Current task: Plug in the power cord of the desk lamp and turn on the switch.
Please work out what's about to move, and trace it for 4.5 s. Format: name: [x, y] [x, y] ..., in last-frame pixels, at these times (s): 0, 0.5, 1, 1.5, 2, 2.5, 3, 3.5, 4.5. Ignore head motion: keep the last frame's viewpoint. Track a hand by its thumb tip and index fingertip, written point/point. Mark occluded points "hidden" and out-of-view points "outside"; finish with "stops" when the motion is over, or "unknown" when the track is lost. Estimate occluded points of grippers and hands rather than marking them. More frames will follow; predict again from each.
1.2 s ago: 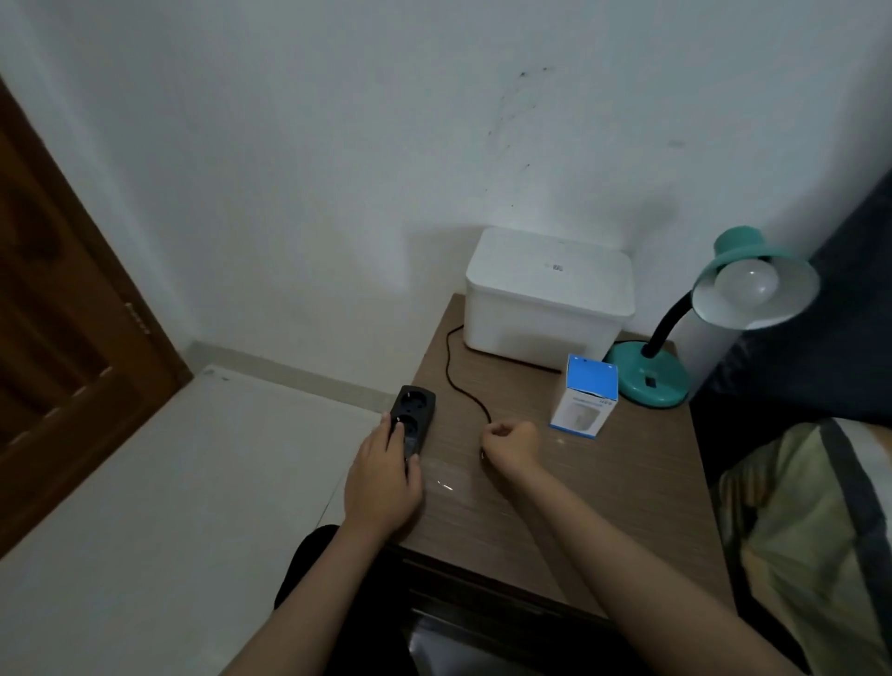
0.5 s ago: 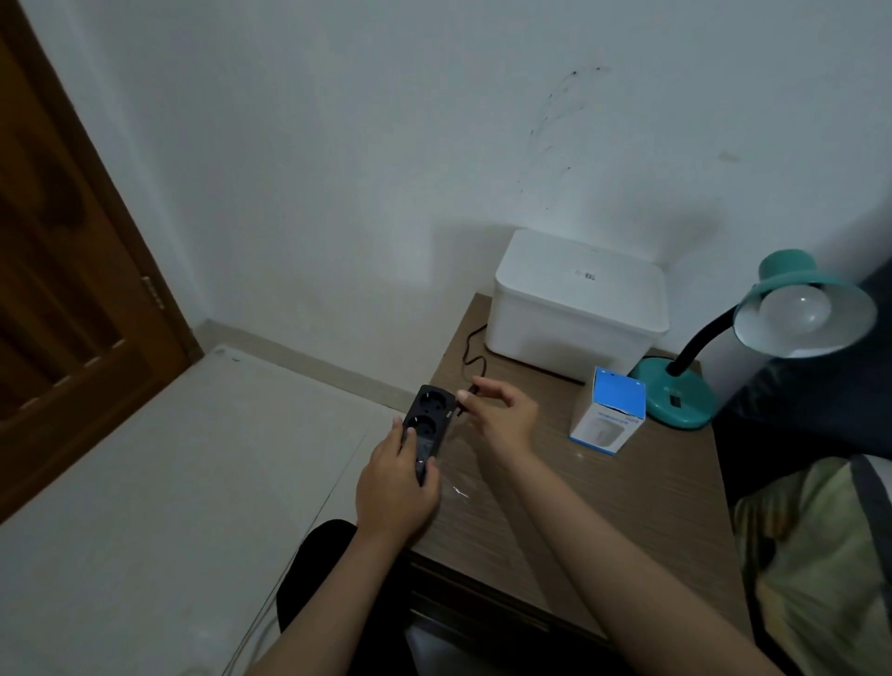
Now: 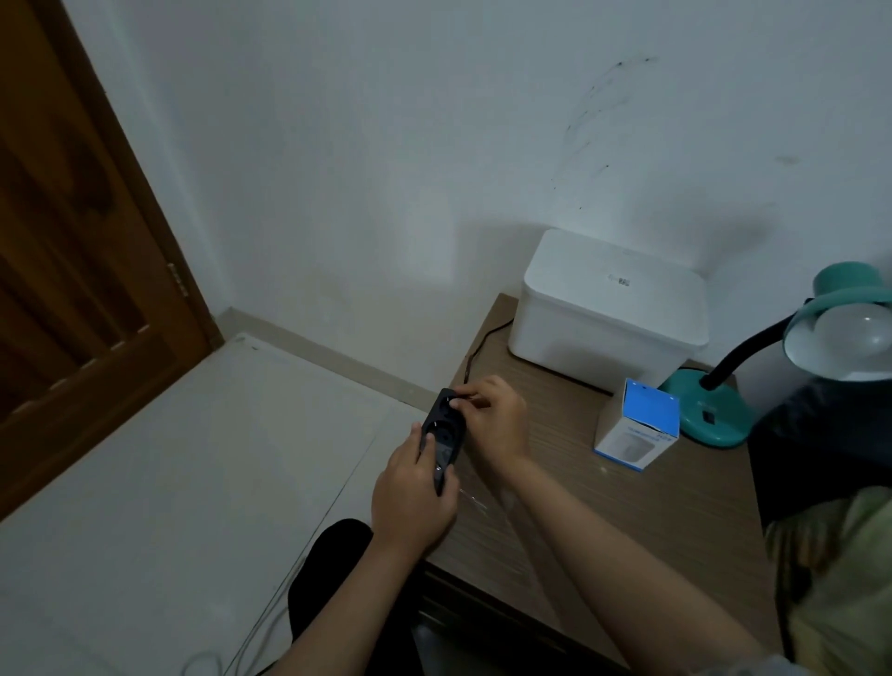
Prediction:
left hand: [451, 474]/[431, 441] [452, 474]/[433, 442] [451, 477]/[432, 445] [549, 521]/[543, 483] [713, 505]/[702, 458] [706, 468]/[688, 413] [702, 461]/[685, 411] [704, 468]/[681, 419] [706, 471]/[687, 415]
right hand: [454, 400]/[454, 393] [453, 405]/[449, 396] [472, 416]/[452, 401] [615, 509]/[606, 497] [745, 464]/[740, 446] [718, 435]/[718, 418] [726, 435]/[706, 424] [721, 436]/[709, 418] [720, 439]/[711, 411]

